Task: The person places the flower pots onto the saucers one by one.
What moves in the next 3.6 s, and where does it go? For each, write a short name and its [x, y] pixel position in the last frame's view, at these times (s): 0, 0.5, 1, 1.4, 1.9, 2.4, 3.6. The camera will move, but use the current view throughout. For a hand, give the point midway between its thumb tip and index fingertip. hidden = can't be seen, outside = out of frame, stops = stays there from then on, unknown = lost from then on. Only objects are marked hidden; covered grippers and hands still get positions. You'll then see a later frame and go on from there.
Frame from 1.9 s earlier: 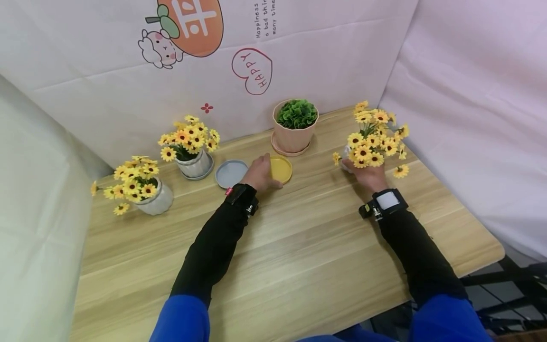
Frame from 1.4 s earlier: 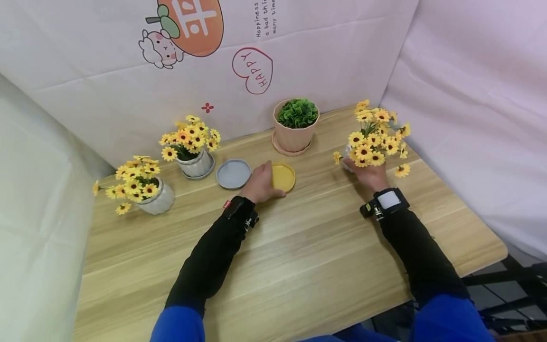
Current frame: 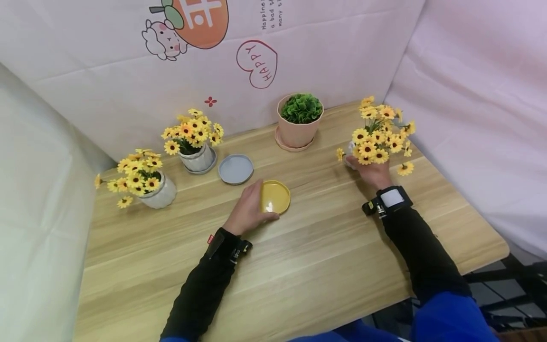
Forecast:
white pot of yellow daisies: [373, 143] [371, 145] [366, 150] [362, 152] [355, 155] [345, 160] [324, 170]
right hand: [363, 146] [361, 148] [355, 153] [350, 157] [343, 162] [333, 167] [314, 182]

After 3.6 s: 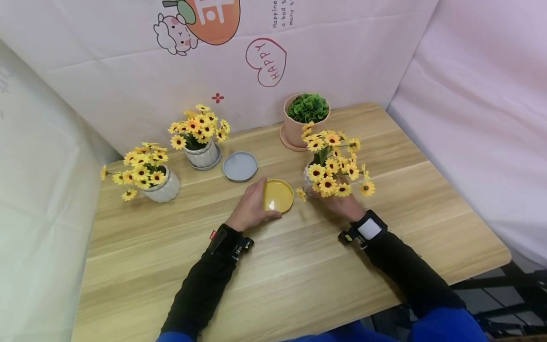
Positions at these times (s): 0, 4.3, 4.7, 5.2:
white pot of yellow daisies: [329, 171] [282, 185] stops
left hand: [278, 196] [271, 210] [277, 207] [278, 196]
right hand: [318, 182] [286, 203] [282, 204] [281, 201]

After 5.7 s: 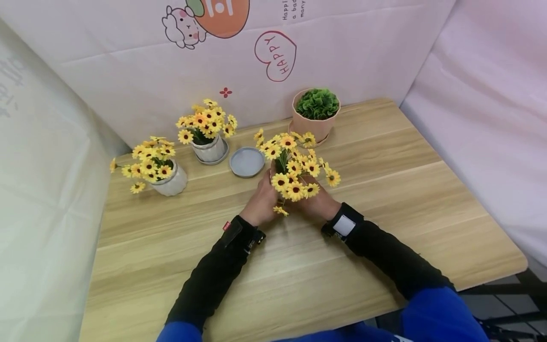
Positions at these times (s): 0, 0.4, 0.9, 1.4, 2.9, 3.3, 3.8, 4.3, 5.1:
white pot of yellow daisies: [291, 173] [292, 166] [292, 157] [293, 151] [294, 138] [295, 135] [296, 131] stops
left hand: [283, 188] [287, 180] [289, 188] [290, 173] [290, 160] [290, 157] [289, 155] [291, 149] [289, 149]
right hand: [287, 187] [289, 181] [289, 177] [290, 167] [293, 152] [293, 149] [293, 145] [295, 145] [298, 154]

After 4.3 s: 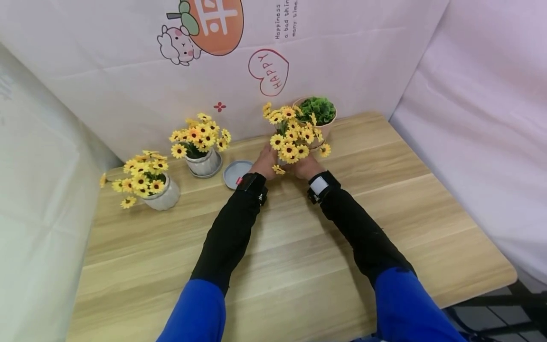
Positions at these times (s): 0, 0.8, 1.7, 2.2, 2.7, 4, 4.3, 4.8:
gray saucer: [240, 175] [240, 175] [240, 175] [239, 176] [239, 176] [238, 185] [237, 191] [237, 202]
left hand: [285, 161] [283, 161] [219, 189] [187, 205] [164, 195] [160, 185] stops
right hand: [289, 156] [291, 166] [257, 184] [249, 177] [248, 174] [245, 183] [245, 188] [245, 199]

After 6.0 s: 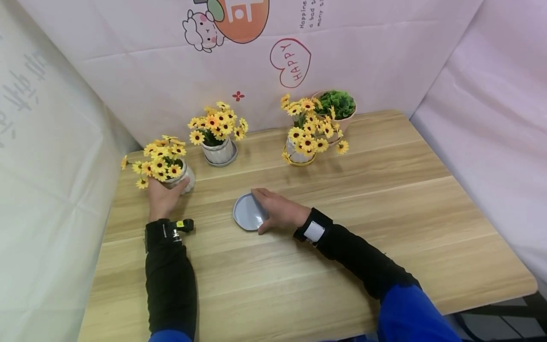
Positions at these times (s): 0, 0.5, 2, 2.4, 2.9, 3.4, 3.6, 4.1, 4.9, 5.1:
white pot of yellow daisies: [169, 166] [169, 166] [180, 173] [185, 176] [190, 177] [196, 179] [200, 179] [206, 179] stops
left hand: [177, 170] [177, 170] [187, 174] [194, 178] [200, 180] [207, 181] [211, 182] [216, 183] [219, 183] [221, 183]

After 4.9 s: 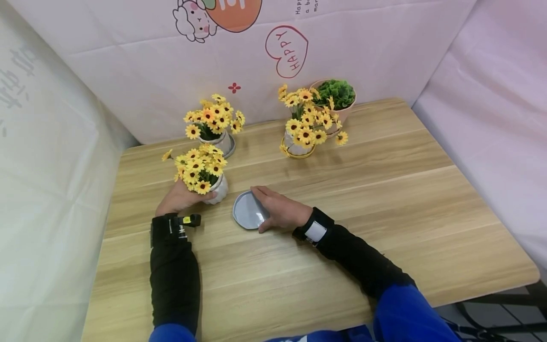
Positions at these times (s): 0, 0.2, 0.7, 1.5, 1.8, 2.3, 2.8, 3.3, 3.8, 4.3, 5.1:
white pot of yellow daisies: [204, 175] [206, 174] [214, 176] [222, 178] [233, 181] [248, 190] [250, 192] stops
left hand: [217, 178] [219, 178] [228, 181] [234, 183] [244, 187] [258, 197] [260, 199] [260, 199] [259, 201] [263, 205] [260, 207]

